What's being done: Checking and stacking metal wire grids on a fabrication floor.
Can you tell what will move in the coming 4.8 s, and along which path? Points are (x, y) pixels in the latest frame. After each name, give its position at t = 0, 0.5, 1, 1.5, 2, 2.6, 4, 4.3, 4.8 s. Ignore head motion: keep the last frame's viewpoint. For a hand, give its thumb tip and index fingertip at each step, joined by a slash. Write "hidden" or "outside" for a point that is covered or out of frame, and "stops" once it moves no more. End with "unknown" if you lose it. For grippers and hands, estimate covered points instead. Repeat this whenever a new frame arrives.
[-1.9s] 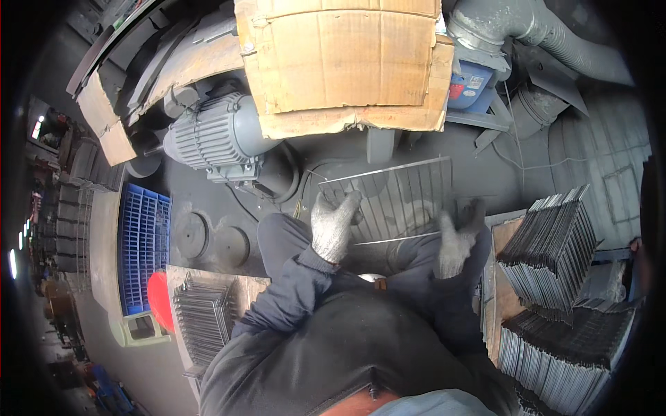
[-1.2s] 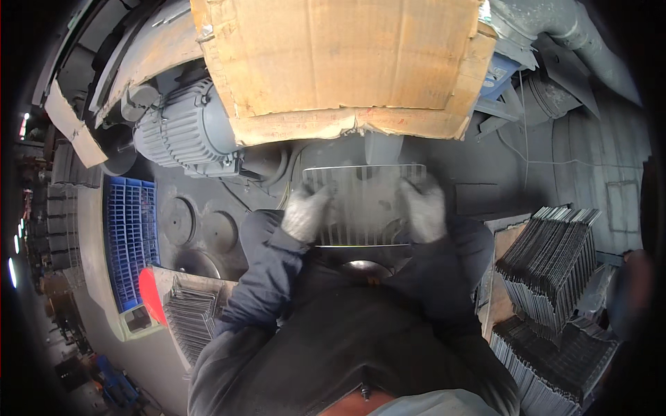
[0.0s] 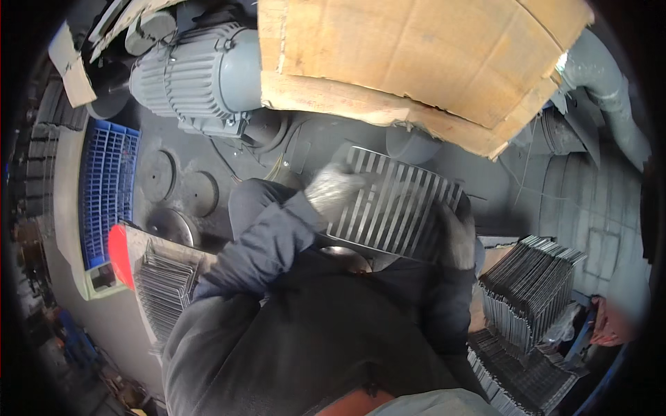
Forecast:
metal wire grid: (395, 204) (346, 194) (332, 187) (340, 228) (375, 245) (372, 219) (353, 171) (387, 180) (392, 178)
left hand: (372, 178)/(369, 177) (314, 169)/(316, 166) (295, 163)/(299, 160) (295, 232)/(285, 218) (326, 242)/(322, 237) (332, 214)/(324, 211) (322, 167)/(315, 168) (361, 173)/(355, 165) (364, 170)/(357, 168)
right hand: (443, 203)/(443, 187) (394, 206)/(399, 187) (375, 191)/(384, 167) (381, 231)/(389, 216) (407, 250)/(422, 233) (415, 216)/(420, 204) (381, 166)/(390, 170) (421, 179)/(424, 177) (426, 177)/(430, 174)

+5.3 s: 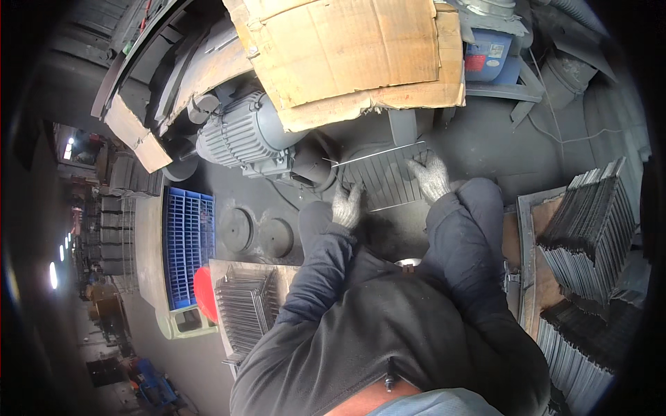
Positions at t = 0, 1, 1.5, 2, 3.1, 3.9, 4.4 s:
metal wire grid: (382, 179) (418, 213) (386, 200) (394, 185) (385, 179) (385, 178) (422, 201)
left hand: (359, 184)/(357, 186) (375, 214)/(366, 212) (372, 209)/(327, 189) (368, 197)/(353, 188) (363, 177)/(352, 175) (365, 177)/(351, 178) (392, 205)/(377, 197)
right hand: (408, 162)/(414, 162) (464, 223)/(520, 209) (429, 217)/(434, 201) (460, 202)/(478, 182) (409, 163)/(415, 159) (409, 160)/(413, 156) (460, 198)/(471, 185)

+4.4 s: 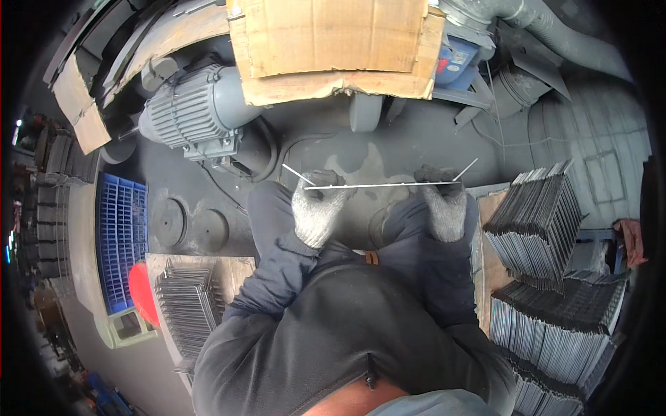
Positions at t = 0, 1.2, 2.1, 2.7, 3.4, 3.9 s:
metal wire grid: (382, 186) (353, 185) (403, 168) (394, 160) (325, 209) (614, 221)
left hand: (351, 189)/(336, 181) (327, 186)/(322, 181) (370, 160)/(376, 154) (359, 158)/(367, 151) (287, 231)/(286, 204) (366, 214)/(366, 201)
right hand: (419, 185)/(429, 173) (391, 186)/(391, 176) (445, 167)/(436, 161) (439, 164)/(429, 153) (367, 185)/(359, 168) (599, 266)/(604, 260)

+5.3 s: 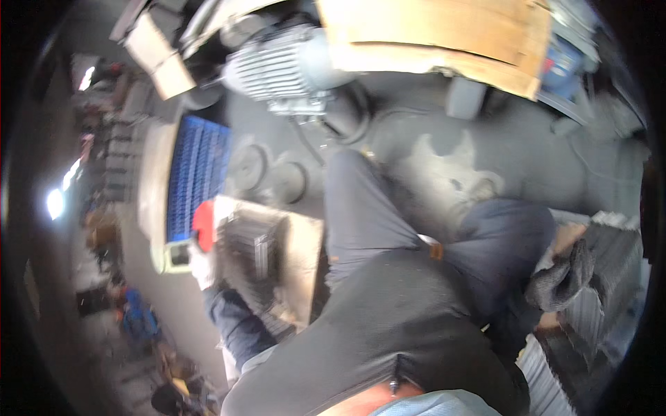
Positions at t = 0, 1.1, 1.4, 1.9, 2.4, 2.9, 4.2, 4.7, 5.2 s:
metal wire grid: hidden (291, 210) (440, 172) (474, 164) (476, 166) (470, 166) (475, 169) (467, 167) (460, 163)
left hand: (210, 239)/(199, 230) (260, 194)/(268, 170) (440, 151)/(451, 107) (449, 144)/(441, 140) (449, 141)/(442, 140) (449, 146)/(440, 147) (451, 145)/(441, 144) (450, 148)/(446, 143) (438, 141)/(431, 143)
right hand: (570, 257)/(581, 245) (470, 222)/(510, 177) (467, 165)/(465, 161) (505, 163)/(502, 160) (508, 161)/(505, 160) (504, 162)/(503, 160) (514, 167)/(512, 166) (511, 163)/(509, 159) (500, 159)/(498, 158)

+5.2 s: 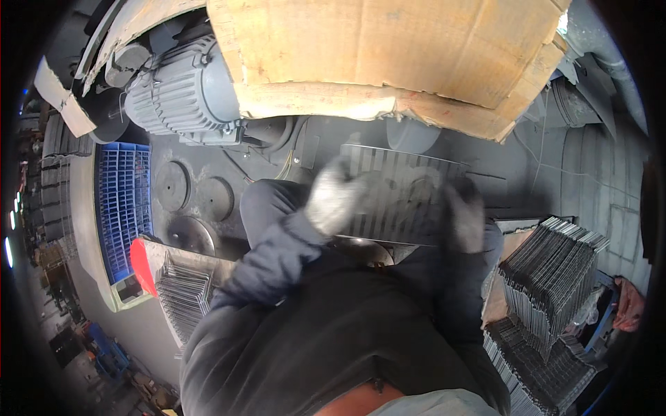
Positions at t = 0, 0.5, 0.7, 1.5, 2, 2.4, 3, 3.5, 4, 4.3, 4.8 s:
metal wire grid: (400, 196) (365, 190) (441, 204) (456, 234) (401, 243) (398, 252) (392, 246) (429, 196) (420, 211) (409, 195) (416, 198)
left hand: (373, 176)/(365, 174) (332, 164)/(334, 161) (408, 176)/(411, 172) (422, 218)/(424, 202) (350, 239)/(338, 236) (346, 247)/(333, 246) (343, 241)/(334, 246) (366, 222)/(360, 197) (392, 192)/(381, 186) (375, 177)/(366, 178) (385, 182)/(381, 177)
right hand: (445, 186)/(442, 182) (421, 178)/(411, 172) (493, 198)/(478, 185) (508, 245)/(511, 220) (456, 244)/(467, 223) (467, 255)/(471, 234) (439, 274)/(498, 285) (436, 237)/(439, 216) (464, 205)/(464, 195) (449, 182)/(448, 177) (460, 190)/(460, 180)

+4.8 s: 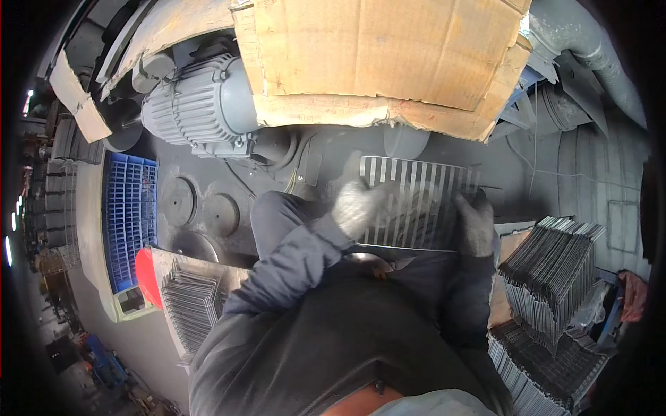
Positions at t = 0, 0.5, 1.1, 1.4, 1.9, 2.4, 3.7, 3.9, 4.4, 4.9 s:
metal wire grid: (415, 203) (423, 204) (429, 211) (347, 194) (363, 196) (366, 237) (402, 196) (417, 184) (363, 203) (404, 243)
left hand: (386, 188)/(383, 185) (390, 186)/(389, 187) (390, 185)/(399, 180) (311, 177)/(317, 176) (322, 179)/(331, 183) (321, 236)/(317, 227) (364, 194)/(354, 192) (383, 178)/(371, 173) (330, 203)/(326, 201) (358, 241)/(357, 234)
right hand: (455, 194)/(455, 185) (460, 194)/(460, 185) (476, 205)/(470, 187) (395, 183)/(393, 173) (408, 185)/(403, 171) (411, 242)/(418, 223) (436, 191)/(440, 182) (446, 181)/(450, 173) (399, 183)/(398, 181) (445, 252)/(457, 236)

